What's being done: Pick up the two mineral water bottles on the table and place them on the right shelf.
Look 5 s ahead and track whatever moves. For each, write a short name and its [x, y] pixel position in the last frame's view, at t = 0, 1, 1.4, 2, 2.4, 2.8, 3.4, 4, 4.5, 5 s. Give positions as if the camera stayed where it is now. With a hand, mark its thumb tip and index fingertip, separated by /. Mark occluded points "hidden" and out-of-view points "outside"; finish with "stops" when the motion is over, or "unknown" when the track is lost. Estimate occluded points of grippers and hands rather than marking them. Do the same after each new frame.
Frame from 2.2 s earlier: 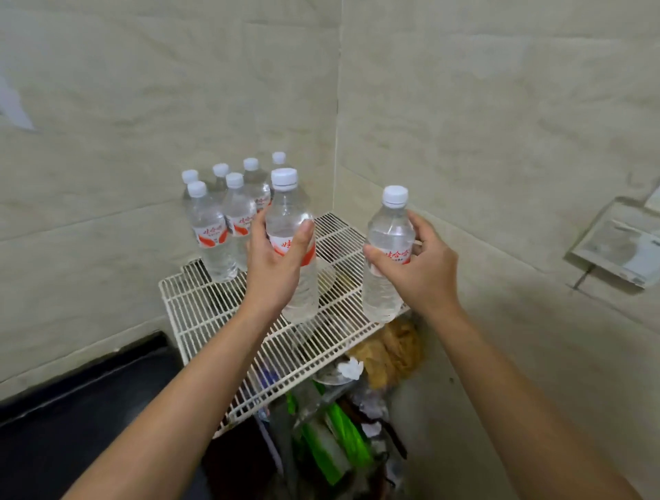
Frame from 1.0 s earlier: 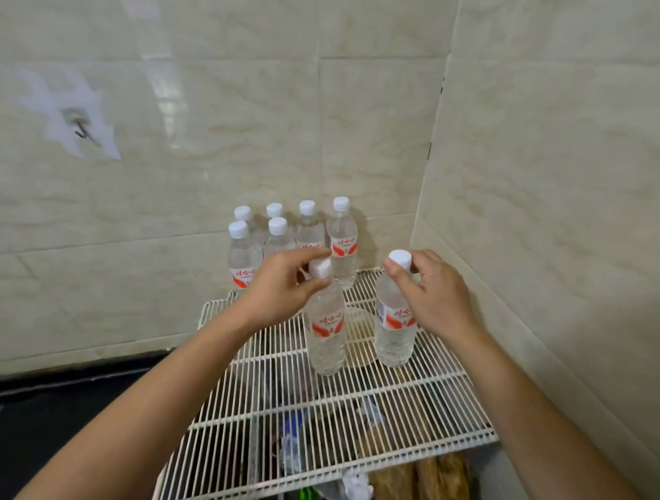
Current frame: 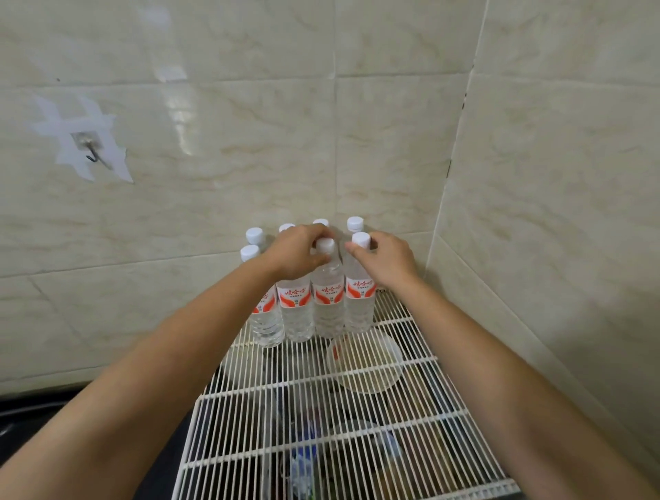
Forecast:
left hand: [328, 258]/[329, 236] outside unknown
right hand: [347, 242]/[360, 250] [106, 495]/[133, 414] outside unknown

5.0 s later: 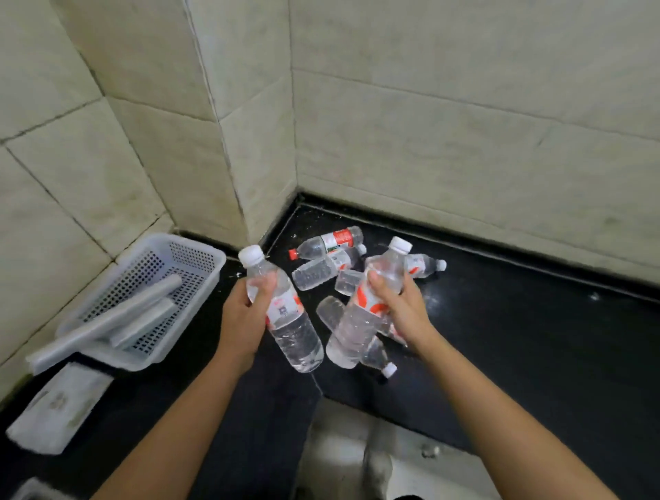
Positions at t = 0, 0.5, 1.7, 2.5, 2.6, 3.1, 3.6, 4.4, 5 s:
white-capped clear water bottle: [284, 311] [545, 377] outside outside outside outside outside outside outside
white-capped clear water bottle: [368, 304] outside outside outside outside outside outside outside outside
left hand: [275, 272]/[276, 281] [588, 318]/[555, 319] outside outside outside outside outside outside outside
right hand: [370, 272]/[373, 266] outside unknown

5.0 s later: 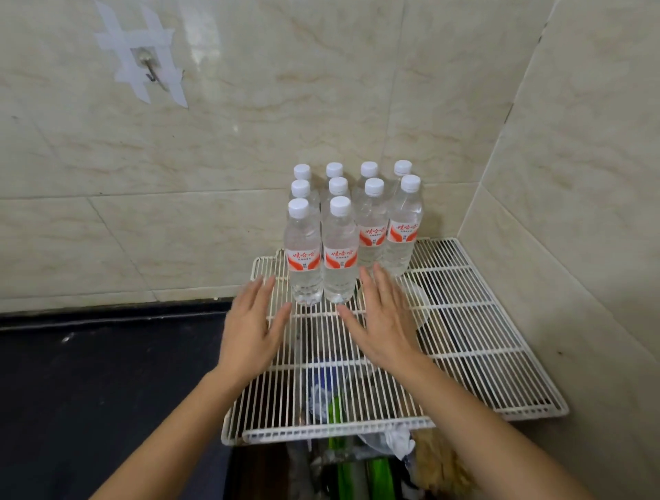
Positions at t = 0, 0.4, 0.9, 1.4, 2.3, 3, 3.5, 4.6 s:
left hand: [287, 302]/[270, 276] [80, 452]/[39, 407] outside outside outside outside outside outside
right hand: [341, 302]/[367, 261] [212, 365]/[228, 303] outside outside outside outside outside outside

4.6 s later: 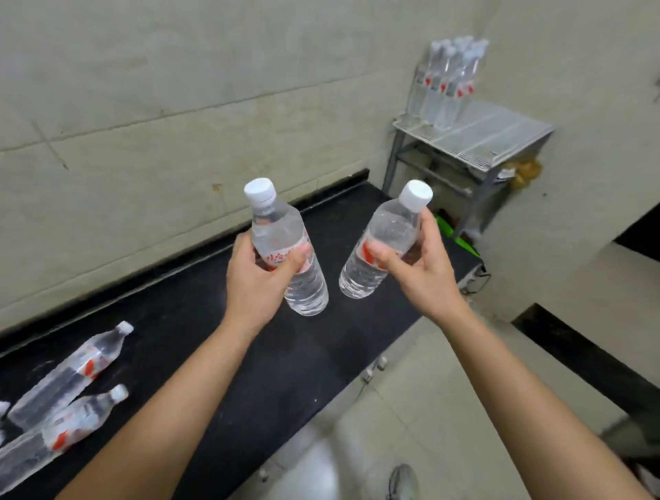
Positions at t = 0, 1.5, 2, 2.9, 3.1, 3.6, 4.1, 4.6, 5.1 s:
white-capped clear water bottle: [288, 250] [531, 86] [508, 92] [511, 74] [500, 69] [489, 80] [489, 80] [489, 80] hidden
white-capped clear water bottle: [382, 242] [579, 86] [517, 88] [510, 79] [499, 74] [486, 84] [485, 85] [485, 85] hidden
left hand: [306, 249]/[283, 233] [550, 71]/[522, 66] [527, 78]/[503, 71] [523, 48]/[515, 42] [511, 41]/[502, 37] [500, 56]/[490, 50] [506, 69]/[491, 57] [504, 133]/[483, 129] [528, 233]/[505, 238]
right hand: [372, 248]/[401, 205] [584, 72]/[596, 56] [524, 83]/[527, 61] [522, 47]/[515, 48] [512, 42]/[510, 50] [501, 55]/[493, 52] [521, 62]/[513, 50] [502, 118]/[482, 100] [481, 195]/[450, 159]

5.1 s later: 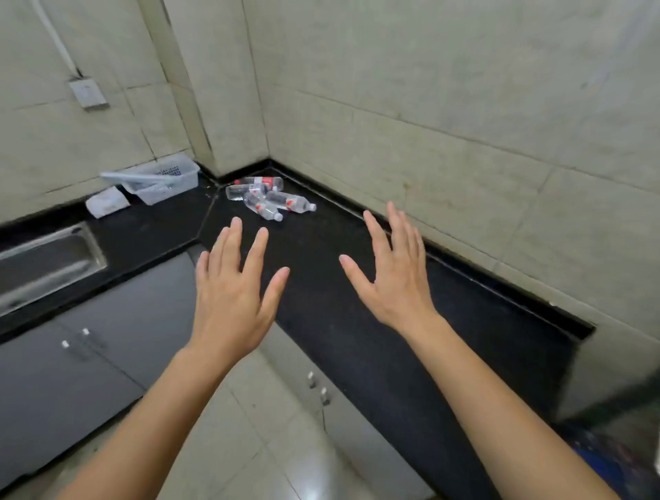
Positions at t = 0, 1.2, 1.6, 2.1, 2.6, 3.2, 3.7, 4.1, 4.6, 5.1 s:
white-capped clear water bottle: [262, 206] [262, 206] [262, 206] [259, 208] [252, 216] [255, 204] [256, 211] [258, 181] [264, 190] [234, 281]
white-capped clear water bottle: [290, 202] [290, 202] [290, 202] [288, 204] [291, 224] [276, 215] [281, 225] [275, 210] [258, 234] [214, 384]
left hand: [280, 272]/[259, 236] [226, 182]/[226, 167] [255, 198]/[264, 188] [263, 213]/[273, 204] [258, 221]/[266, 211] [254, 208]/[260, 198] [255, 216]/[257, 203] [262, 173]/[270, 176] [269, 172]/[286, 190] [230, 279]/[269, 290]
right hand: [346, 256]/[371, 213] [261, 185]/[274, 169] [285, 201]/[300, 188] [292, 210]/[302, 197] [285, 237]/[301, 224] [278, 208]/[287, 200] [270, 222]/[292, 218] [283, 190]/[303, 200] [282, 206]/[296, 228] [256, 367]/[269, 372]

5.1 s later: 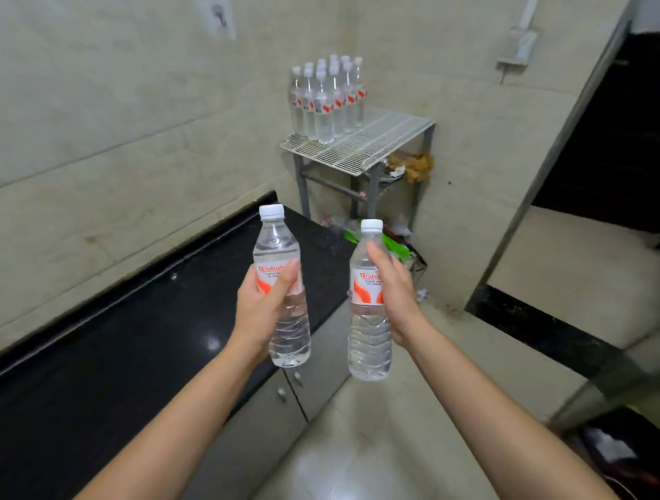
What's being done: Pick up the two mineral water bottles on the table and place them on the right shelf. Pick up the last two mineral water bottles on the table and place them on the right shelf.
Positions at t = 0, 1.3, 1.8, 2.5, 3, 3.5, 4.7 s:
white-capped clear water bottle: [283, 288] [381, 99] [364, 105] [355, 93] [352, 98] [346, 101] hidden
white-capped clear water bottle: [370, 301] [428, 87] [396, 88] [380, 79] [365, 89] [362, 89] hidden
left hand: [295, 266]/[289, 267] [391, 91]/[367, 86] [375, 97]/[349, 97] [348, 62]/[338, 76] [345, 77]/[338, 78] [341, 84]/[331, 82] [340, 224]/[312, 234]
right hand: [365, 249]/[360, 258] [423, 68]/[417, 79] [384, 85]/[383, 80] [363, 54]/[361, 69] [355, 78]/[347, 73] [352, 79]/[346, 78] [331, 197]/[304, 180]

